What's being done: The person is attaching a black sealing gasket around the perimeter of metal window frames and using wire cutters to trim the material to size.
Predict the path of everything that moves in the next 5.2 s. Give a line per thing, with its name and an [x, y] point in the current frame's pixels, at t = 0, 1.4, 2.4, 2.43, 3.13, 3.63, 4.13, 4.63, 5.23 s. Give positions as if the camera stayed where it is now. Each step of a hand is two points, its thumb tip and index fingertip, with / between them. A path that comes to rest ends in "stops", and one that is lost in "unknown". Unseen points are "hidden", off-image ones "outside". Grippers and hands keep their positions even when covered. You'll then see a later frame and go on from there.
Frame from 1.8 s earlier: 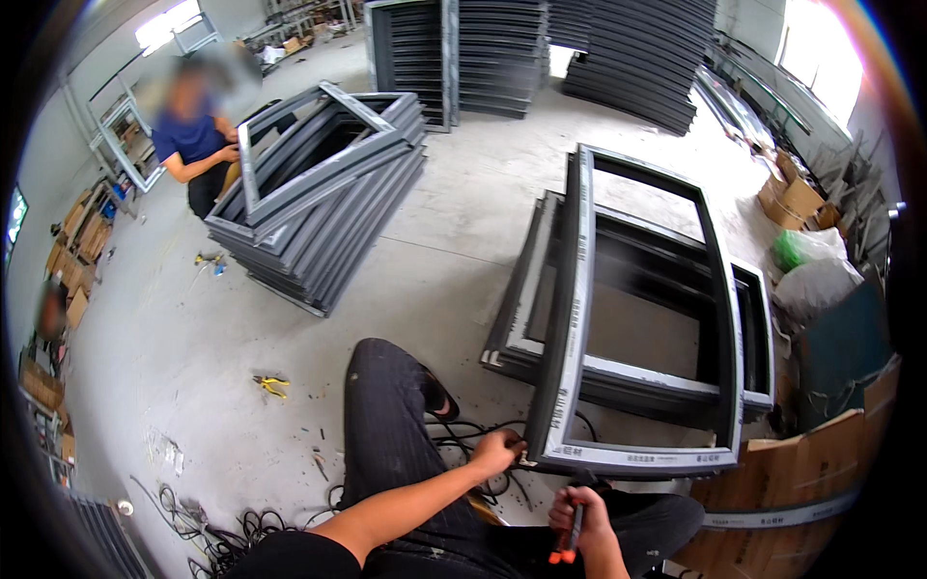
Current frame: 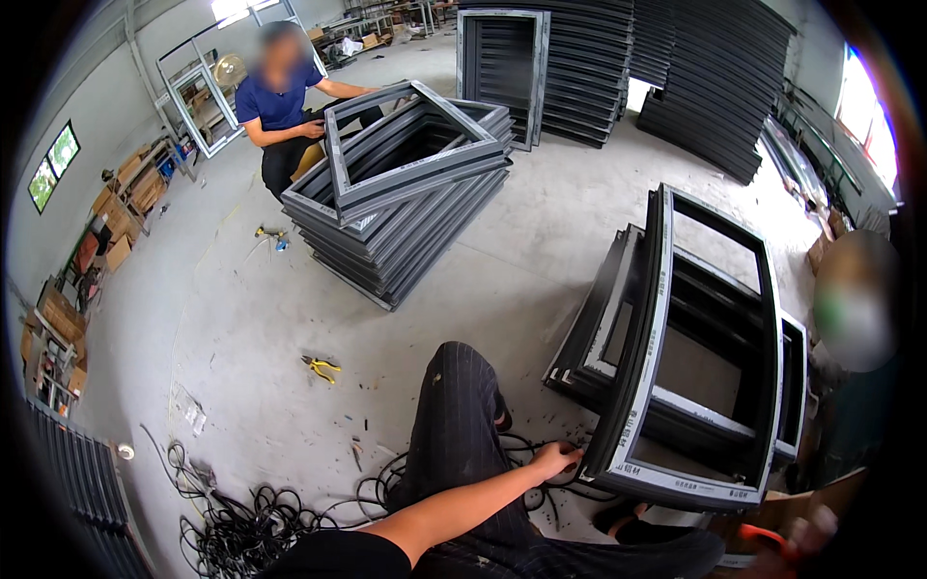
orange-handled cutters: [768, 541] [652, 486] [652, 483] [653, 485] [654, 479] [657, 470] [657, 464] [661, 457] [663, 458]
left hand: [584, 450]/[576, 463] [589, 453]/[583, 457] [573, 435]/[574, 452] [572, 436]/[574, 453] [572, 439]/[572, 453] stops
right hand: [813, 530]/[812, 518] [653, 464]/[666, 461] [651, 466]/[663, 463] [651, 466]/[663, 464] [649, 463]/[663, 459] [644, 461]/[667, 448] stops

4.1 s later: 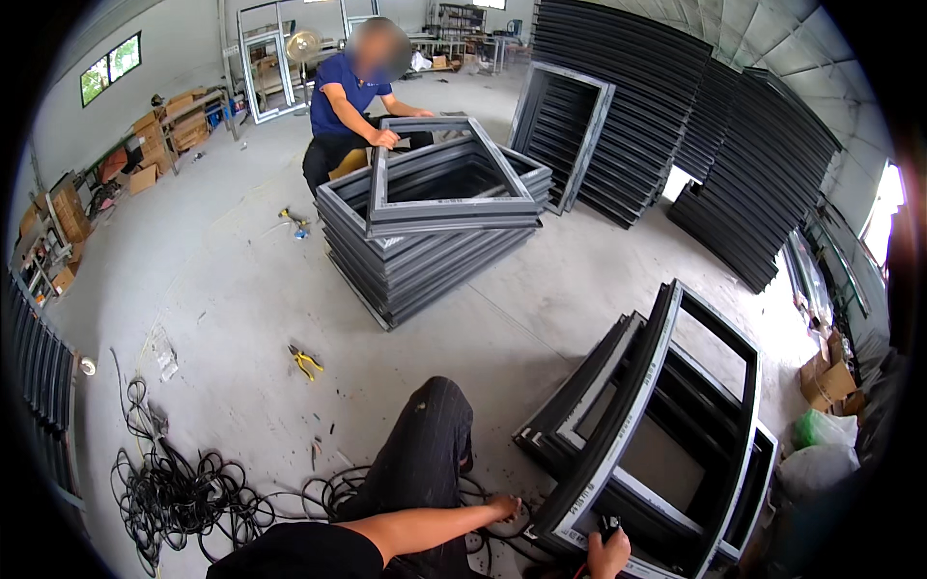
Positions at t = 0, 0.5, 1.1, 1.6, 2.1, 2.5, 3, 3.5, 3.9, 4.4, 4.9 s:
dark metal window frame with printed white film: [674, 437] [671, 439] [672, 440] [671, 440] [666, 424] [670, 431] [674, 429] [667, 423] [661, 415] [692, 445] [685, 443]
orange-handled cutters: [603, 541] [608, 536] [609, 537] [610, 535] [606, 524] [609, 530] [611, 533] [587, 528] [583, 524] outside [499, 543]
left hand: [524, 500]/[519, 511] [525, 502]/[518, 512] [528, 504]/[520, 514] [529, 503]/[519, 514] [521, 496]/[514, 509] [528, 499]/[522, 512] [552, 507]/[548, 510] [541, 477]/[534, 481] [533, 475]/[525, 479] outside [519, 393]/[523, 406]
right hand: [595, 537]/[618, 529] [593, 535]/[617, 526] [596, 536]/[620, 528] [595, 536]/[617, 526] [589, 529]/[611, 521] [593, 533]/[616, 525] [595, 536]/[617, 525] [589, 507]/[603, 509] [585, 505]/[599, 505] [699, 578]/[708, 575] [492, 535]/[505, 533]

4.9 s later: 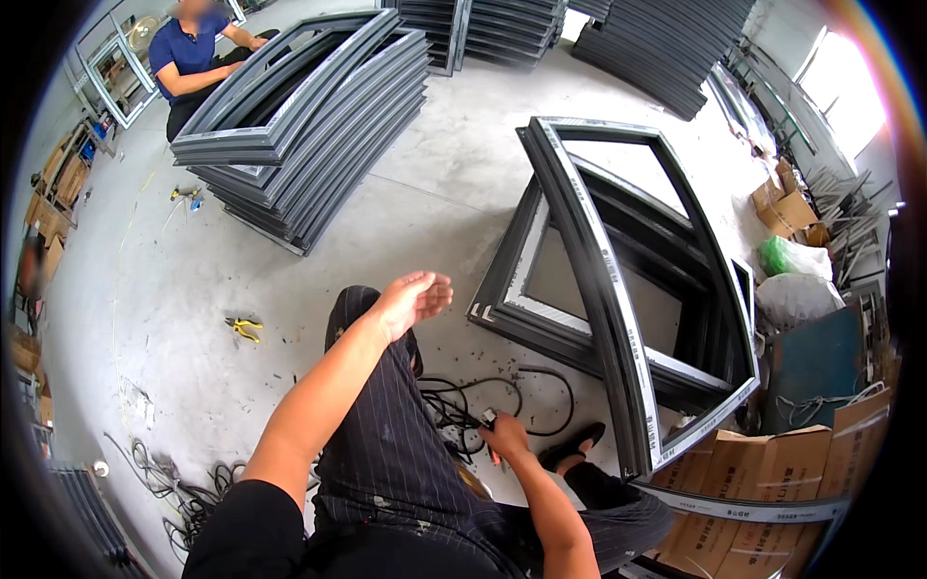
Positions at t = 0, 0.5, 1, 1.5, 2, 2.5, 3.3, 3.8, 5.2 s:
dark metal window frame with printed white film: [655, 275] [655, 275] [655, 275] [655, 275] [652, 255] [632, 226] [450, 305] [669, 306] outside
orange-handled cutters: [491, 434] [476, 442] [480, 455] [436, 416] stops
left hand: [436, 268]/[448, 281] [395, 295]/[404, 310] [438, 301]/[450, 320] [450, 306]/[461, 321] [430, 283]/[446, 297] [407, 288]/[423, 301] [344, 233]/[400, 217] [713, 451]/[685, 274] outside/[712, 572]
right hand: [480, 427]/[494, 420] [468, 441]/[484, 437] [470, 457]/[488, 452] [470, 432]/[491, 420] [613, 324]/[631, 322] [603, 326]/[631, 322] [509, 559]/[545, 548] outside unknown

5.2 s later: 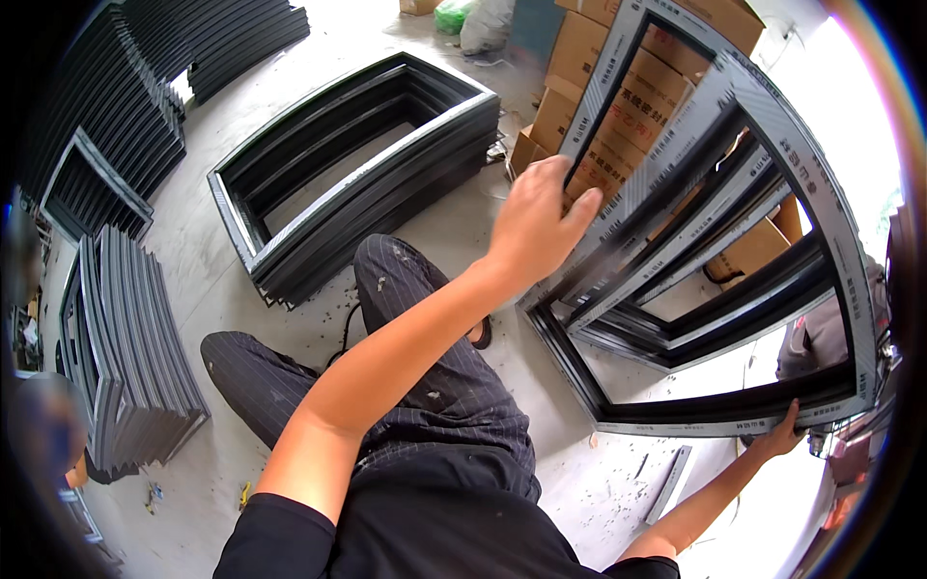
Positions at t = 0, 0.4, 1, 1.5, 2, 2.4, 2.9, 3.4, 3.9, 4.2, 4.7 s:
dark metal window frame with printed white film: [717, 275] [708, 250] [695, 217] [726, 266] [775, 336] [727, 285] [650, 248] stops
orange-handled cutters: [343, 378] [343, 378] [343, 378] [343, 378] [343, 378] [343, 378] [343, 378] [343, 378] [338, 372] [363, 353] [372, 382]
left hand: [593, 194]/[564, 163] [641, 163]/[605, 143] [577, 116]/[538, 105] [647, 253]/[614, 215] [751, 311]/[744, 276] [610, 224]/[598, 200] [227, 265]/[233, 267] [225, 291]/[229, 296] [218, 301]/[224, 304] stops
right hand: [796, 401]/[803, 410] [805, 391]/[814, 398] [816, 367]/[826, 381] [851, 366]/[845, 374] [820, 394]/[825, 399] [736, 358]/[735, 361] [452, 191]/[445, 181] [371, 381]/[373, 377] [368, 383]/[364, 379] [387, 360]/[391, 357] [399, 397]/[400, 396]

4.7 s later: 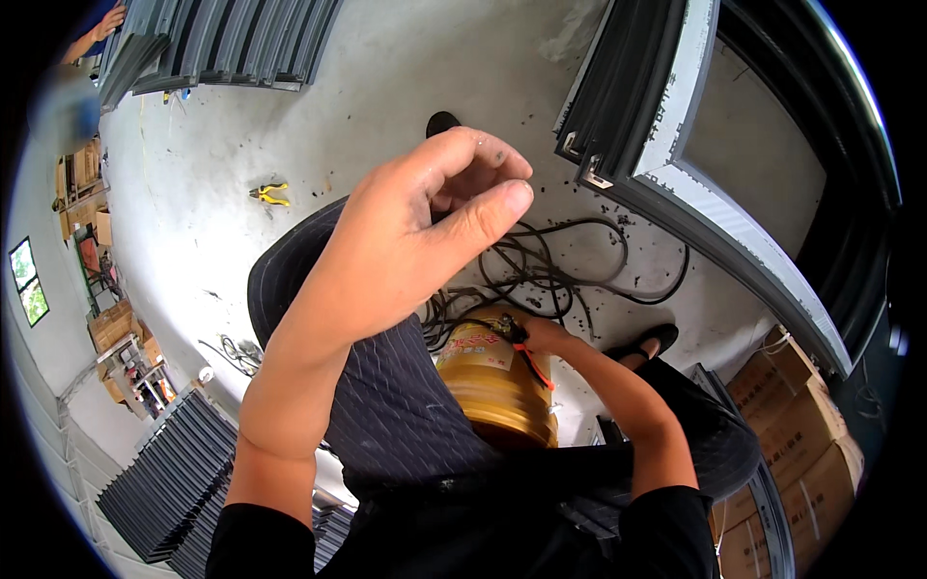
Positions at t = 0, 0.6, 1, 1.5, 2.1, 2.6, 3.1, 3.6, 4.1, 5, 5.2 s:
orange-handled cutters: [524, 349] [561, 344] [612, 295] [629, 290] [642, 289] [643, 278] [592, 492] [559, 575] [520, 520] outside outside
black rubber sealing gasket: [529, 275] [529, 275] [529, 275] [529, 275] [538, 276] [551, 279] [590, 459] outside [508, 575] outside [477, 539]
left hand: [523, 199]/[516, 184] [532, 220]/[527, 205] [545, 221]/[525, 205] [563, 230]/[548, 219] [551, 275]/[535, 244] [568, 271]/[550, 240] [595, 395]/[607, 398] [545, 486]/[572, 471] [509, 529]/[542, 510] [495, 572]/[505, 568] [462, 525]/[492, 497]
right hand: [518, 345]/[519, 332] [562, 326]/[566, 321] [619, 285]/[616, 286] [633, 276]/[631, 278] [646, 282]/[649, 291] [645, 271]/[645, 274] [582, 429]/[577, 425] [582, 527]/[591, 509] [508, 492]/[530, 458] [509, 537]/[542, 509] [467, 544]/[484, 513]

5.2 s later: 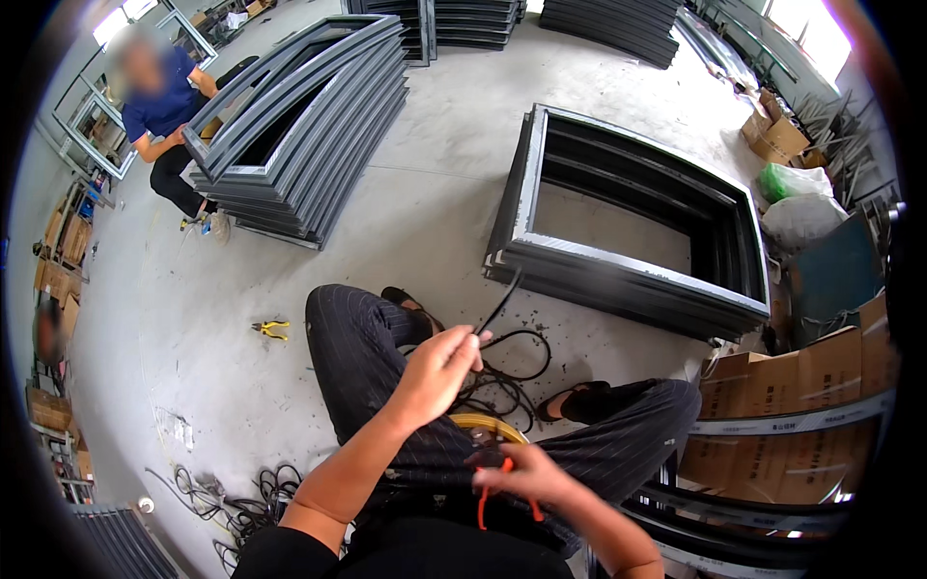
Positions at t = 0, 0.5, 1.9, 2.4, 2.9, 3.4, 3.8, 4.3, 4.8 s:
orange-handled cutters: [501, 481] [562, 435] [523, 389] [527, 396] [693, 372] hidden hidden hidden hidden
black rubber sealing gasket: [481, 330] [517, 277] [513, 347] [515, 359] [487, 354] [523, 290] [519, 318] [443, 337] [402, 349]
yellow plastic bucket: [488, 428] [488, 428] [488, 428] [488, 428] [488, 428] [488, 428] [488, 428] [476, 431] [537, 476]
left hand: [471, 340]/[483, 337] [508, 281]/[519, 292] [495, 365]/[496, 353] [499, 374]/[500, 363] [475, 359]/[482, 358] [519, 298]/[536, 319] [545, 259]/[546, 271] [530, 258]/[529, 274] [540, 285]/[533, 299]
right hand: [482, 471]/[489, 464] [579, 417]/[544, 407] [514, 403]/[527, 366] [518, 405]/[530, 377] [678, 371]/[695, 362] [579, 504]/[573, 511] [556, 509]/[556, 515] [540, 542]/[543, 545] [554, 563]/[561, 542]

